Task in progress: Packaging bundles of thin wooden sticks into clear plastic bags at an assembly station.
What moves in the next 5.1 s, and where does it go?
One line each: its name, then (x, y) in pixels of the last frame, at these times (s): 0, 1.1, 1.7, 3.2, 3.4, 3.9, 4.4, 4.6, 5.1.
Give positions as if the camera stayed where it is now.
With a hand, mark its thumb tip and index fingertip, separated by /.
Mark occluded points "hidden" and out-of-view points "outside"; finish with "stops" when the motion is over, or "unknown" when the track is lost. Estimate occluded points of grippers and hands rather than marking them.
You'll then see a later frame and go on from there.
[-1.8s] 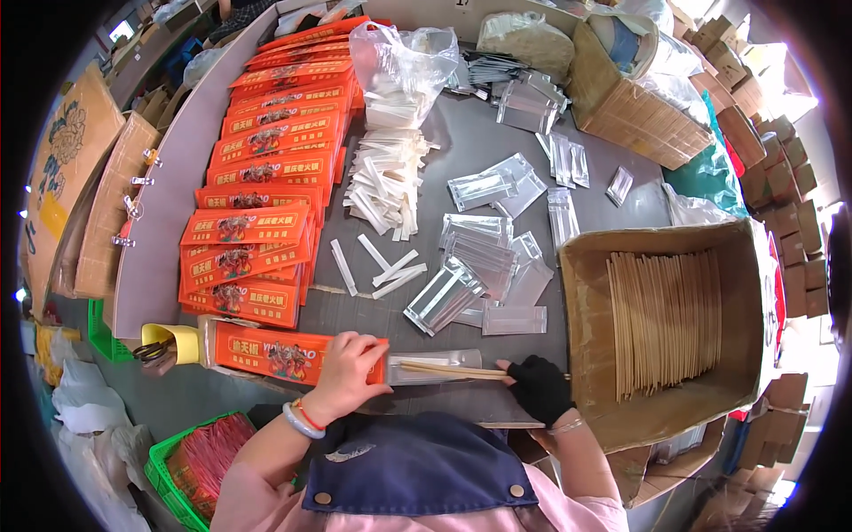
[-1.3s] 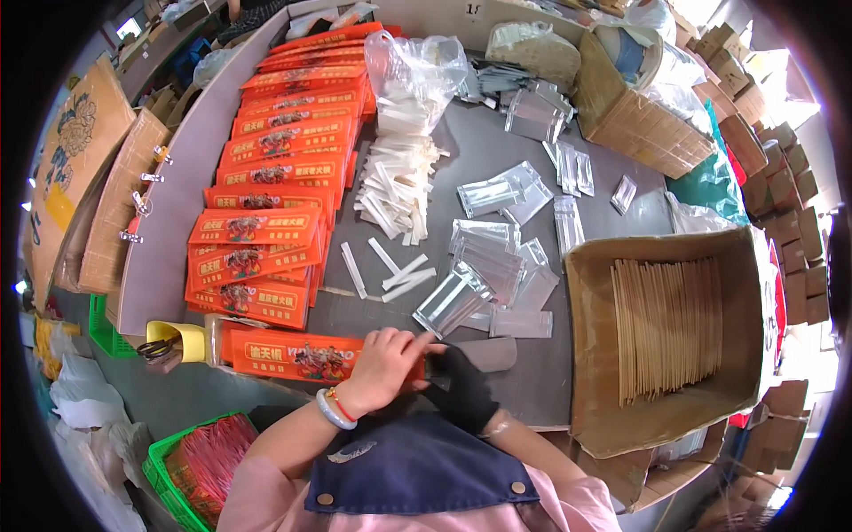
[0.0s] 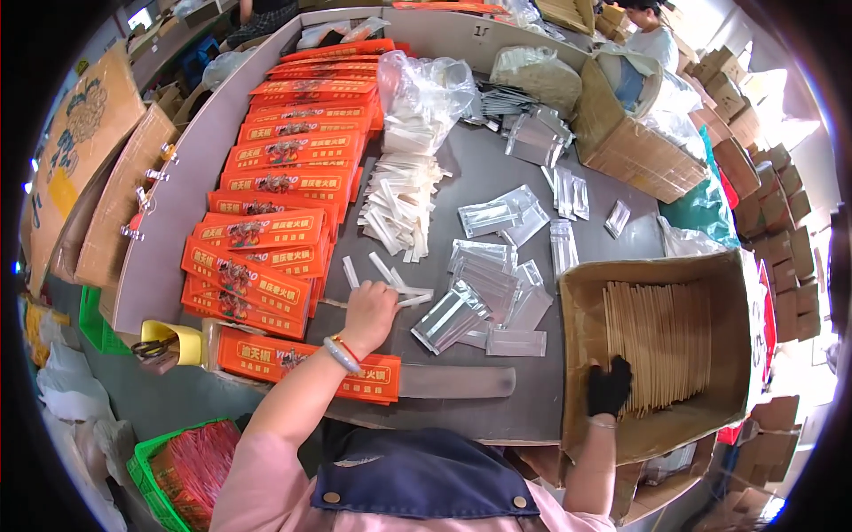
orange printed sleeve: (307, 364) (314, 366) (329, 367) (252, 251) (252, 251) (252, 251) (252, 251) (252, 251) hidden
orange printed sleeve: hidden hidden hidden (303, 364) (303, 364) (309, 364) (325, 369) (315, 366) (251, 265)
clear plastic packet: hidden (451, 316) (451, 316) (451, 316) (457, 316) (445, 382) hidden hidden hidden
white wrapped toothpick: (406, 299) (442, 383) hidden hidden hidden hidden hidden hidden hidden
white wrapped toothpick: hidden (405, 290) (405, 290) (421, 313) (450, 317) (435, 376) hidden hidden hidden
left hand: (398, 310)/(392, 305) (414, 393)/(415, 362) (415, 393)/(430, 361) (415, 311)/(412, 307) (436, 323)/(434, 310) (403, 400)/(403, 365) (414, 392)/(421, 355) (402, 393)/(414, 378) (393, 382)/(363, 333)
right hand: (590, 368)/(604, 363) (526, 393)/(521, 379) (426, 394)/(438, 362) (607, 378)/(617, 374) (606, 381)/(617, 375) (519, 399)/(517, 386) (435, 388)/(446, 365) (443, 394)/(458, 357) (475, 407)/(495, 370)

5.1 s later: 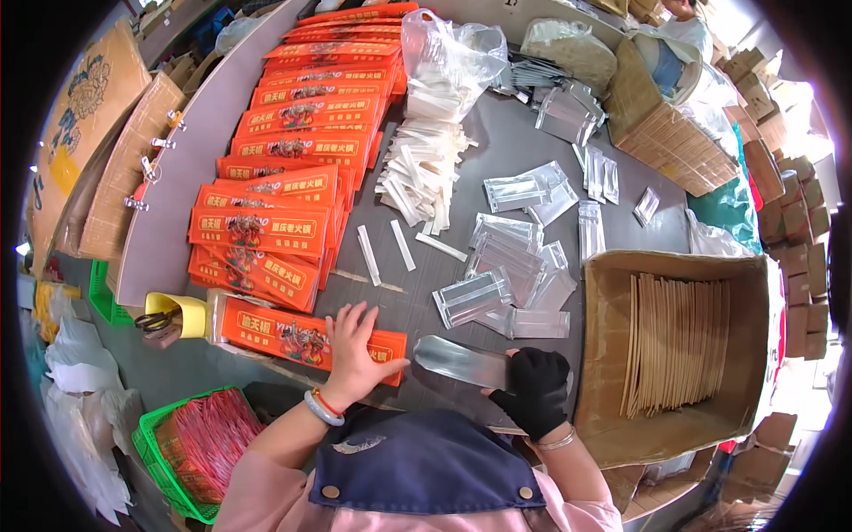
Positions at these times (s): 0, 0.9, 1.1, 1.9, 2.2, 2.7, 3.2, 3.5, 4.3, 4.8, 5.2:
metal insertion scoop: (466, 363) (423, 367) (448, 370) (448, 370) (448, 370) (448, 370) (473, 349) (458, 373) (451, 364) stops
orange printed sleeve: (313, 340) (313, 340) (313, 340) (313, 340) (318, 341) (334, 346) (281, 180) stops
pair of wooden chopsticks: hidden hidden hidden (605, 329) (491, 378) hidden hidden hidden hidden hidden hidden
pair of wooden chopsticks: hidden hidden hidden hidden hidden hidden hidden hidden hidden (628, 335) (489, 371)
clear plastic packet: hidden hidden (469, 299) (475, 337) (456, 366) hidden hidden hidden hidden hidden hidden
clear plastic packet: hidden hidden hidden hidden hidden hidden hidden (472, 299) (472, 299) (473, 333) (457, 362)
white wrapped toothpick: (442, 247) (442, 247) (445, 251) (439, 335) (437, 363) hidden hidden hidden hidden hidden hidden
white wrapped toothpick: (402, 245) (402, 245) (402, 245) (402, 245) (402, 245) (402, 245) (402, 245) (402, 245) (467, 283) hidden hidden
left hand: (404, 361)/(375, 309) (402, 359)/(387, 305) (429, 268)/(433, 247) (451, 347)/(448, 334) (409, 389)/(413, 349) (429, 367)/(442, 339) (387, 343)/(368, 294) (407, 365)/(374, 308) (444, 291)/(438, 285) (453, 350)/(446, 332) (405, 385)/(410, 342)
right hand: (488, 393)/(512, 356) (430, 383)/(447, 343) (582, 351)/(603, 344) (605, 370)/(608, 366) (513, 390)/(509, 376) (441, 374)/(460, 343) (499, 380)/(523, 347) (486, 398)/(505, 358) (623, 368)/(630, 365) (627, 372)/(628, 369) (508, 383)/(503, 366)

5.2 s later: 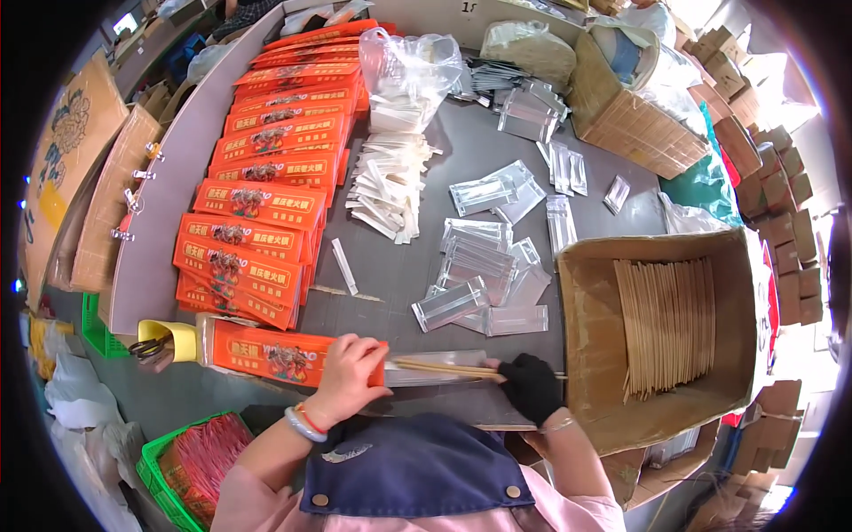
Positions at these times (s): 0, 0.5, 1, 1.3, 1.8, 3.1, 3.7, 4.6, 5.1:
metal insertion scoop: (435, 370) (435, 370) (451, 351) (429, 375) (446, 367) stops
orange printed sleeve: (300, 356) (317, 355) (242, 233) (242, 233) (242, 233) (242, 233) (242, 233) hidden hidden
orange printed sleeve: hidden hidden (297, 357) (297, 357) (297, 357) (297, 357) (315, 361) (233, 254) (233, 254)
pair of wooden chopsticks: hidden hidden hidden hidden hidden (576, 316) (453, 360) hidden hidden
clear plastic packet: hidden hidden hidden (446, 304) (446, 304) (443, 369) (437, 367) hidden hidden
left hand: (391, 392)/(390, 349) (407, 366)/(423, 344) (372, 353)/(348, 309) (390, 369)/(354, 320) (346, 275)/(334, 270) (413, 379)/(412, 358) (403, 388)/(405, 345) (390, 370)/(351, 321) (342, 282)/(334, 274)
right hand: (493, 381)/(486, 365) (425, 375)/(438, 340) (477, 379)/(496, 342) (454, 398)/(469, 355) (634, 308)/(658, 309) (580, 361)/(587, 351) (479, 365)/(478, 353) (471, 392)/(485, 351) (557, 352)/(576, 340)

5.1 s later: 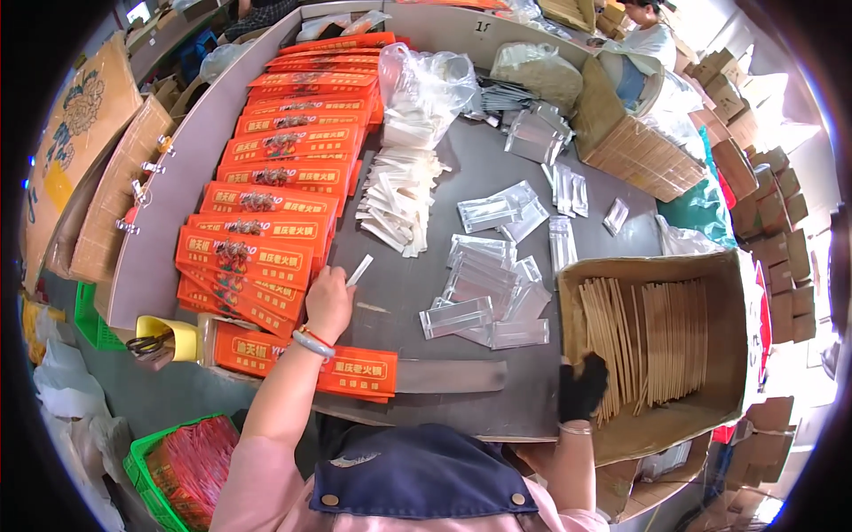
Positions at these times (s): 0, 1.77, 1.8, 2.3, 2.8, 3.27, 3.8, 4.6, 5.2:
metal insertion scoop: (449, 375) (440, 365) (452, 354) (438, 382) (444, 375) stops
orange printed sleeve: (305, 362) (304, 337) (303, 315) (244, 255) stops
orange printed sleeve: hidden (303, 362) (303, 362) (303, 362) (303, 362) (303, 362) (303, 362) (303, 362) (322, 366)
pair of wooden chopsticks: hidden hidden hidden hidden hidden hidden hidden (593, 338) (444, 369)
clear plastic packet: hidden hidden hidden hidden hidden hidden (467, 323) (504, 346) (437, 371)
bunch of white wrapped toothpicks: hidden hidden hidden (397, 231) (393, 229) (392, 286) stops
left hand: (351, 290)/(343, 282) (381, 360)/(405, 347) (369, 344)/(391, 332) (393, 376)/(357, 323) (402, 272)/(406, 234) (382, 279)/(364, 271) (438, 320)/(439, 317) (480, 358)/(477, 344) (406, 396)/(410, 351)
right hand: (555, 368)/(574, 357) (460, 392)/(476, 356) (467, 392)/(486, 355) (459, 407)/(474, 367) (499, 354)/(522, 323) (593, 381)/(611, 376) (593, 386)/(598, 384) (585, 373)/(582, 368) (479, 376)/(476, 360)

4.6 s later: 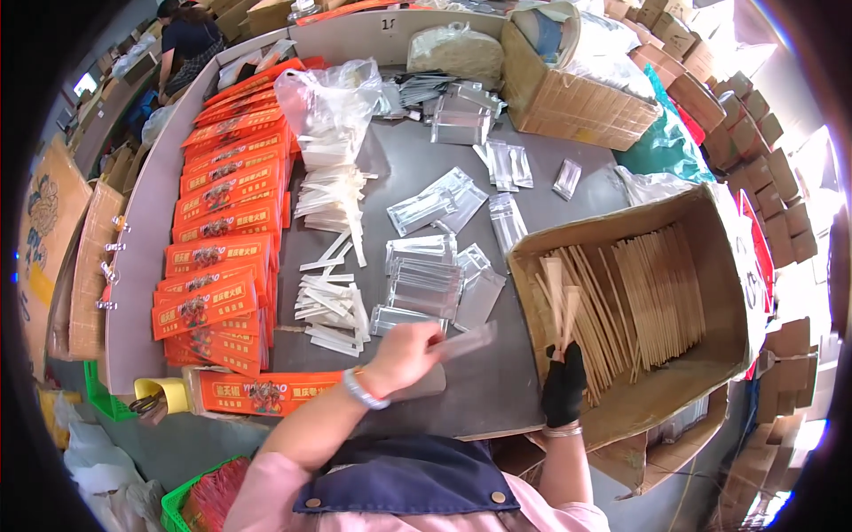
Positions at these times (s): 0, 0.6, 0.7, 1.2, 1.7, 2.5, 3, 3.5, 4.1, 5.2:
metal insertion scoop: (421, 382) (421, 382) (421, 382) (411, 344) (402, 390) (400, 388) (400, 388) (400, 388) (403, 378) (400, 390)
orange printed sleeve: (282, 394) (297, 394) (298, 394) (250, 338) (204, 314) stops
orange printed sleeve: hidden hidden hidden (273, 392) (273, 392) (273, 392) (273, 392) (293, 397) (270, 374) (209, 241)
pair of wooden chopsticks: (560, 313) (411, 375) (419, 372) hidden hidden hidden hidden hidden hidden hidden
pair of wooden chopsticks: hidden hidden hidden hidden hidden hidden (525, 312) (408, 385) hidden hidden
clear plastic packet: (462, 342) (404, 379) (408, 381) hidden hidden hidden hidden hidden hidden hidden
clear plastic packet: hidden hidden hidden hidden hidden (412, 323) (420, 356) (395, 386) hidden hidden
left hand: (441, 359)/(435, 345) (378, 409)/(369, 366) (379, 408)/(372, 365) (316, 355)/(317, 350) (363, 392)/(318, 349) (350, 317)/(347, 317) (403, 362)/(399, 349) (378, 415)/(371, 372) (352, 388)/(358, 375) (324, 319)/(318, 302)
right hand: (559, 353)/(556, 347) (449, 375)/(441, 360) (453, 374)/(451, 357) (434, 382)/(451, 343) (429, 411)/(438, 369) (579, 356)/(590, 350) (563, 349)/(566, 338) (432, 387)/(425, 376) (417, 402)/(425, 360) (502, 360)/(519, 335)

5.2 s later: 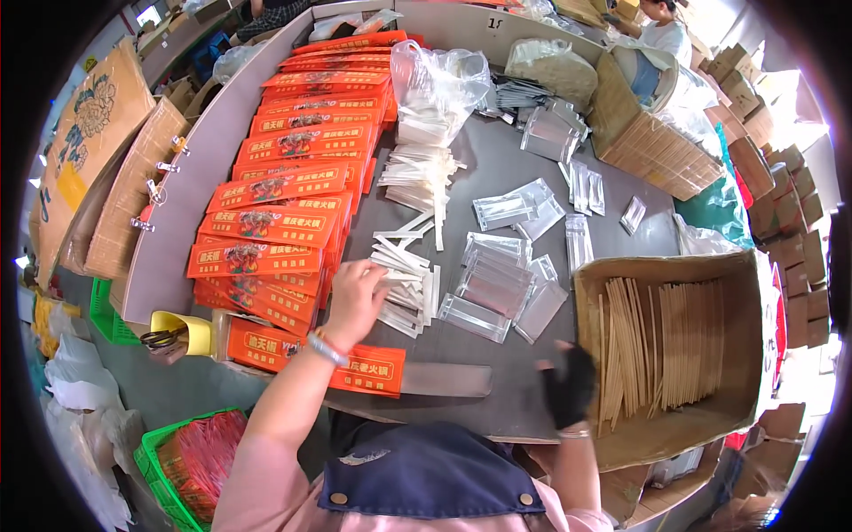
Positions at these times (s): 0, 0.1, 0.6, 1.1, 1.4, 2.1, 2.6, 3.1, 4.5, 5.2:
metal insertion scoop: (445, 379) (445, 379) (445, 379) (445, 379) (445, 379) (447, 374) (465, 371) (430, 378) (452, 379) (451, 377)
orange printed sleeve: (314, 356) (314, 356) (314, 356) (314, 356) (316, 358) (334, 359) (276, 195) stops
orange printed sleeve: hidden hidden hidden hidden hidden hidden (318, 356) (318, 356) (320, 355) (337, 357)
pair of wooden chopsticks: hidden hidden hidden (602, 338) (487, 383) hidden hidden hidden hidden hidden
clear plastic packet: (474, 317) (474, 317) (481, 321) (484, 333) (450, 377) hidden hidden hidden hidden hidden
left hand: (387, 294)/(386, 276) (385, 281)/(385, 272) (455, 317)/(457, 308) (461, 336)/(460, 326) (414, 385)/(415, 355) (419, 380)/(431, 365) (407, 373)/(376, 324) (398, 341)/(392, 311) (413, 390)/(416, 355) (420, 385)/(438, 372)
right hand: (545, 372)/(567, 351) (594, 372)/(613, 364) (597, 385)/(607, 383) (606, 383)/(610, 379) (538, 395)/(534, 383) (449, 391)/(468, 349) (487, 396)/(511, 363) (461, 386)/(480, 345) (539, 393)/(537, 383) (456, 391)/(471, 353)

